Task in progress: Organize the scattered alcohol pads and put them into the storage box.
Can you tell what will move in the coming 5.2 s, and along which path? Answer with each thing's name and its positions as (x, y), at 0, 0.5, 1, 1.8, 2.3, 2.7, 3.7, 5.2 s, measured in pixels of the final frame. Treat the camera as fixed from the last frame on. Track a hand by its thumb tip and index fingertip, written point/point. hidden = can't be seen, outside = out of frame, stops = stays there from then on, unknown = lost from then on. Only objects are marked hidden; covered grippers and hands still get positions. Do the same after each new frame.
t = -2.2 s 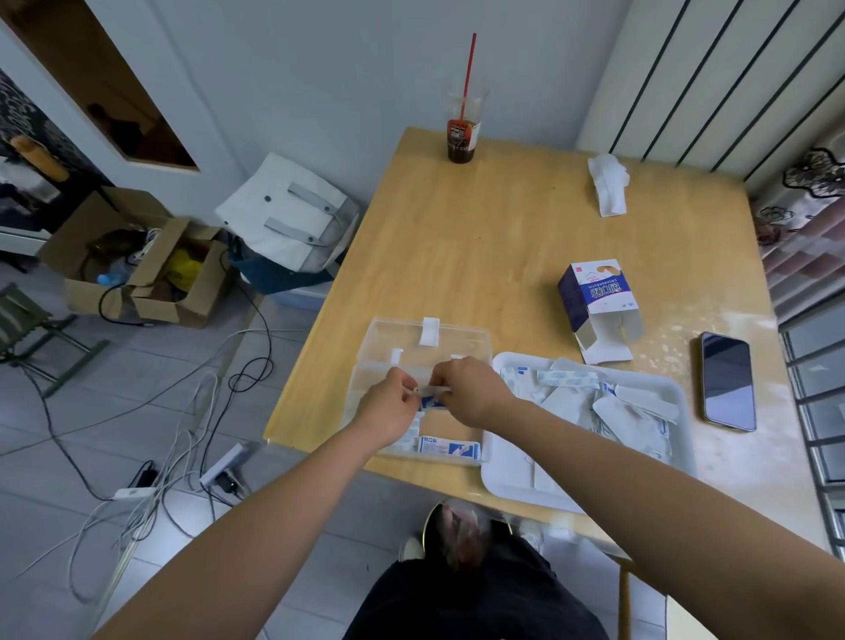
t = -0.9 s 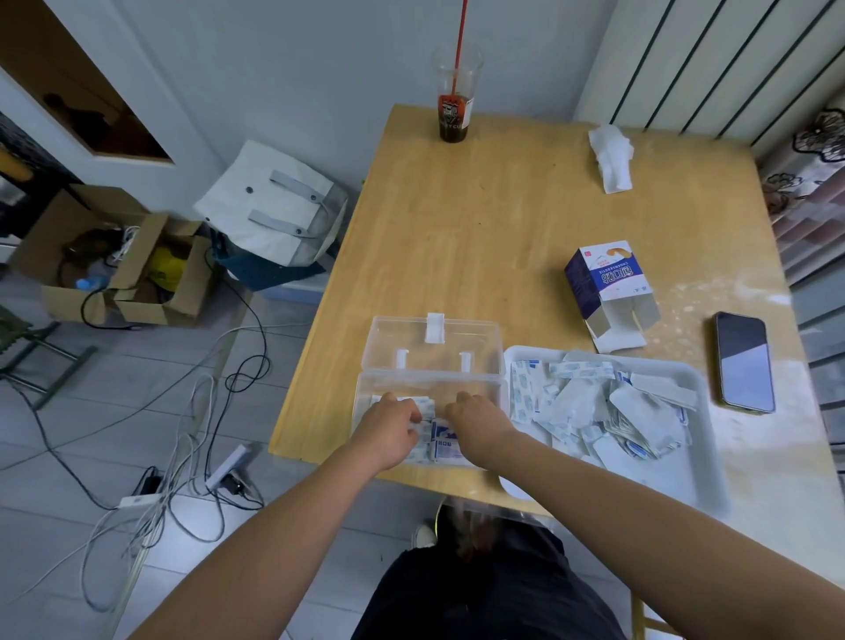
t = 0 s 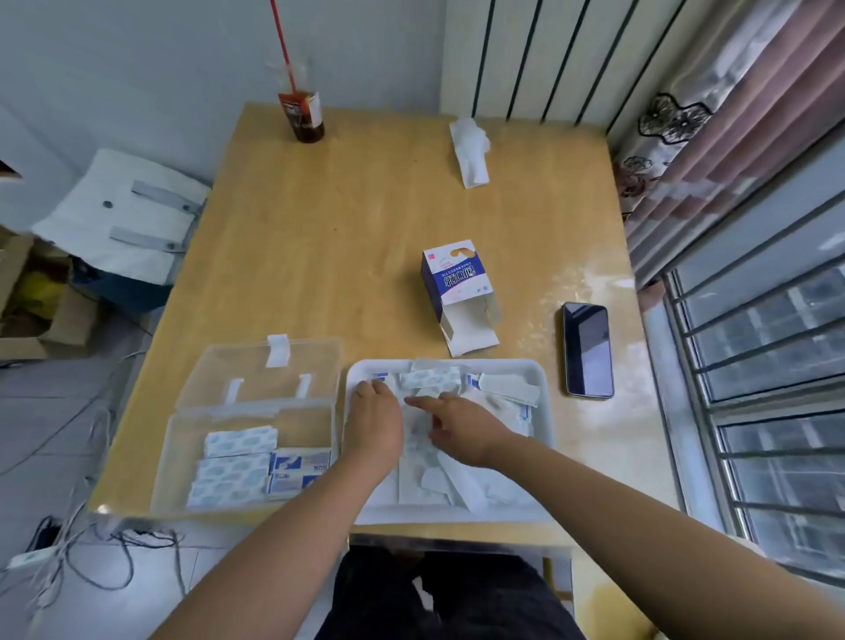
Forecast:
stack of pale blue patterned packets: hidden hidden (397, 401) (391, 405) (402, 403) (366, 415) (370, 419) (359, 432)
single blue and white packet: hidden hidden hidden (423, 400) (426, 391) (424, 416) (390, 482) (390, 482)
left hand: (382, 404)/(374, 381) (404, 417)/(374, 400) (412, 410)/(405, 416) (387, 413)/(404, 402) (403, 415)/(421, 406) (368, 425)/(388, 421) (374, 419)/(393, 414) (375, 443)/(386, 439)
right hand: (436, 424)/(409, 396) (440, 411)/(426, 407) (418, 402)/(411, 402) (424, 381)/(444, 394) (415, 382)/(440, 394) (424, 423)/(435, 424) (409, 406)/(420, 414) (409, 435)/(411, 421)

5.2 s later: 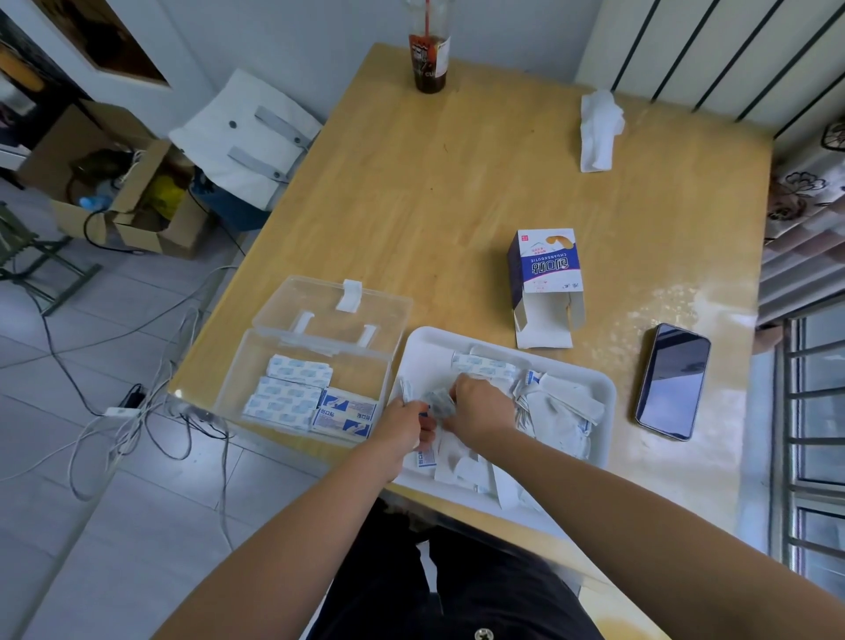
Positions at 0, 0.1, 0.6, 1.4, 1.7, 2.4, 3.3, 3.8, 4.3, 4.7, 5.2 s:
stack of pale blue patterned packets: (405, 395) (405, 394) (416, 382) (441, 384) (462, 403) (467, 396) (432, 379) (382, 365) (358, 361) (330, 361) (312, 370)
left hand: (417, 410)/(429, 409) (418, 411)/(428, 410) (421, 391)/(439, 395) (443, 399)/(464, 402) (455, 422)/(468, 424) (456, 394)/(470, 392) (403, 364)/(396, 393) (336, 361)/(350, 361) (318, 366)/(321, 369) (288, 360)/(279, 360) (243, 362)/(240, 346)
right hand: (452, 412)/(458, 400) (453, 415)/(462, 414) (473, 386)/(473, 391) (464, 393)/(460, 368) (464, 392)/(474, 403) (490, 385)/(490, 401) (446, 395)/(433, 390) (392, 382)/(380, 374) (368, 373)/(360, 364) (339, 367)/(338, 364) (320, 373)/(322, 369)

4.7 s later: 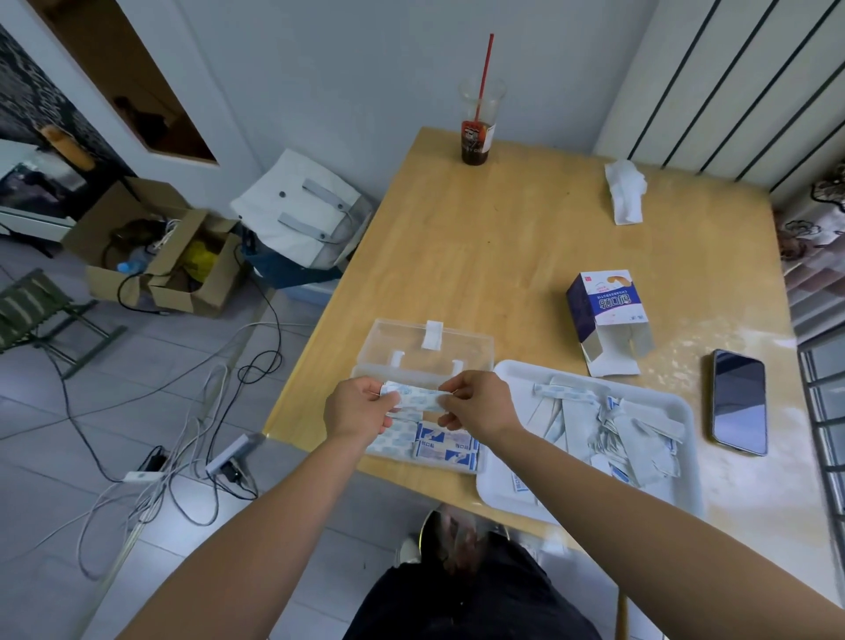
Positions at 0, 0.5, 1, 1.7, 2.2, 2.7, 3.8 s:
stack of pale blue patterned packets: (415, 397) (393, 407) (393, 400) (377, 403) stops
left hand: (396, 392)/(388, 393) (350, 396)/(344, 382) (348, 396)/(344, 384) (454, 362)/(459, 365) (592, 437)/(599, 431) (592, 435)/(588, 429) (614, 417)/(619, 409)
right hand: (447, 396)/(445, 393) (420, 405)/(420, 402) (418, 414)/(419, 416) (515, 370)/(501, 374) (611, 464)/(631, 406) (624, 450)/(627, 418) (635, 420)/(616, 400)

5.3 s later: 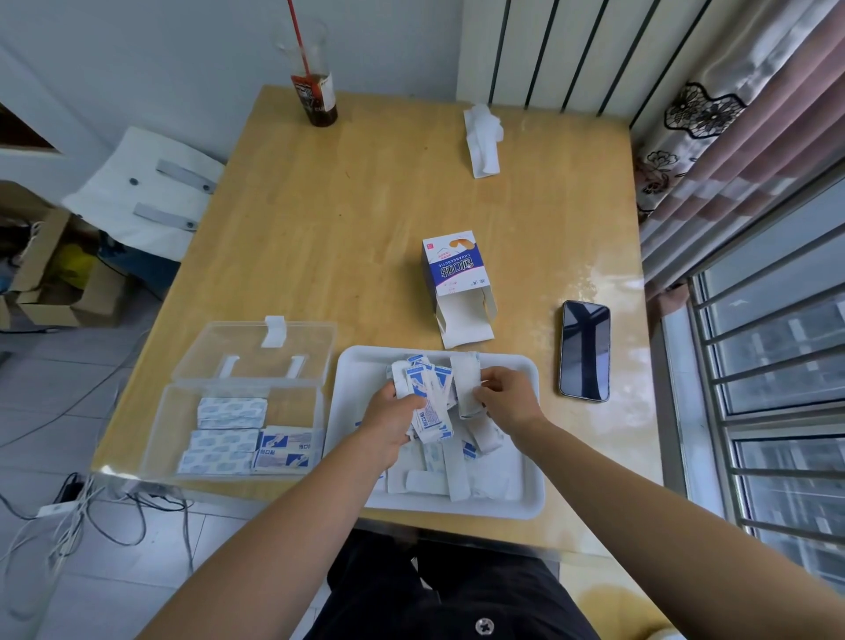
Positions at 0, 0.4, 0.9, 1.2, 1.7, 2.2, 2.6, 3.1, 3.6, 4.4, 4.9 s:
bunch of blue and white packets: (425, 395) (416, 392) (412, 395) (414, 397) (417, 396) (423, 397) (412, 396) (421, 401) (430, 403) (439, 408) (428, 402)
left hand: (421, 400)/(423, 383) (410, 398)/(413, 380) (411, 403)/(412, 384) (425, 409)/(422, 384) (422, 411)/(422, 387) (421, 410)/(425, 388) (417, 408)/(411, 389) (421, 403)/(417, 393) (418, 414)/(398, 419) (429, 400)/(441, 407) (424, 406)/(435, 386)
right hand: (479, 389)/(470, 385) (504, 383)/(487, 374) (462, 383)/(465, 393) (421, 396)/(435, 396) (432, 395)/(435, 405) (436, 404)/(440, 394) (450, 391)/(467, 397) (444, 413)/(464, 410) (457, 411)/(477, 407) (464, 416)/(480, 413) (457, 408)/(475, 407)

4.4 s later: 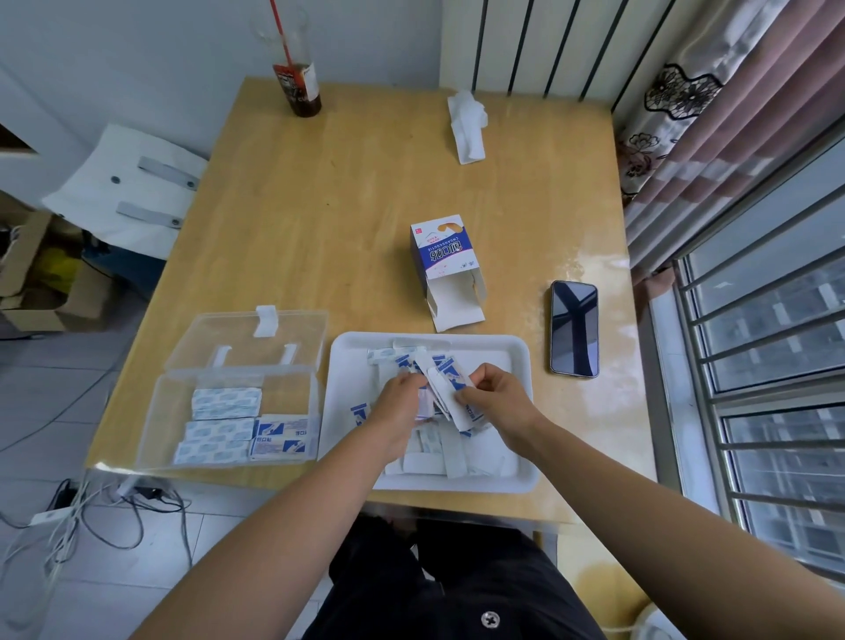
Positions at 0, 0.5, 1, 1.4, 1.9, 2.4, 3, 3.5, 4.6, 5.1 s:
bunch of blue and white packets: (433, 388) (422, 383) (414, 379) (408, 374) (411, 380) (402, 379) (414, 375) (426, 376) (431, 389) (439, 392)
left hand: (423, 381)/(434, 387) (417, 387)/(428, 368) (412, 396)/(427, 377) (419, 387)/(422, 373) (404, 385)/(417, 367) (400, 374)/(412, 361) (413, 377)/(425, 366) (417, 373)/(425, 365) (429, 383)/(432, 386) (425, 403)/(427, 380)
right hand: (458, 395)/(474, 391) (450, 388)/(468, 385) (435, 383)/(435, 384) (424, 371)/(429, 389) (423, 390)/(425, 387) (441, 366)/(430, 367) (420, 370)/(419, 376) (436, 372)/(424, 372) (456, 411)/(457, 405) (457, 398)/(452, 387)

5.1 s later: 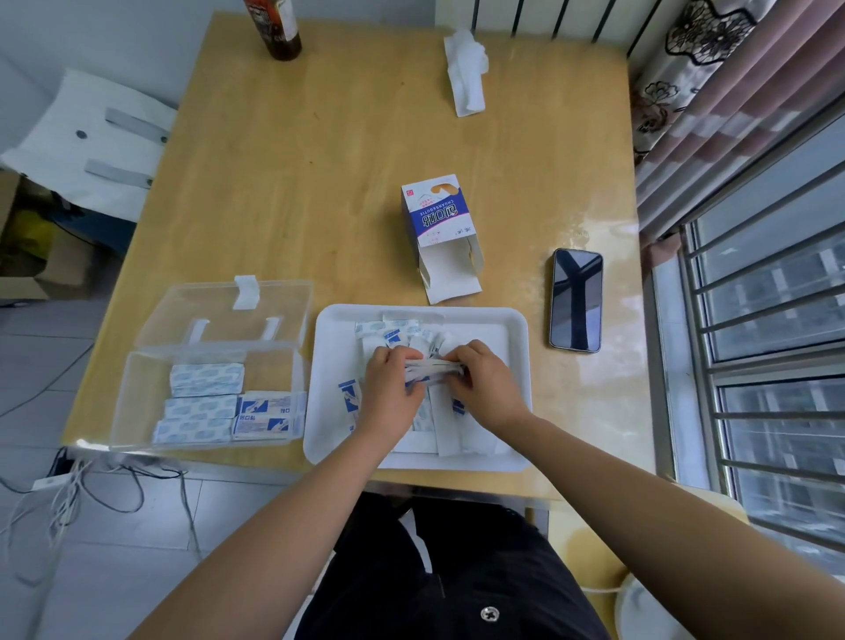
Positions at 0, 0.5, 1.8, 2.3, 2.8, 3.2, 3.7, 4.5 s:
bunch of blue and white packets: (432, 368) (426, 350) (243, 369) (218, 374) (239, 382) (270, 380) (259, 384) (259, 383)
left hand: (417, 380)/(419, 356) (417, 339)/(415, 338) (228, 325)/(252, 362) (208, 364)/(208, 367) (225, 380)/(213, 374) (256, 372)/(252, 375) (251, 374)/(222, 394) (251, 345)/(256, 356)
right hand: (451, 374)/(445, 363) (448, 349)/(438, 343) (259, 344)/(268, 364) (247, 363)/(241, 358) (287, 348)/(297, 340) (290, 371)/(302, 355) (289, 371)/(303, 353) (371, 348)/(372, 364)

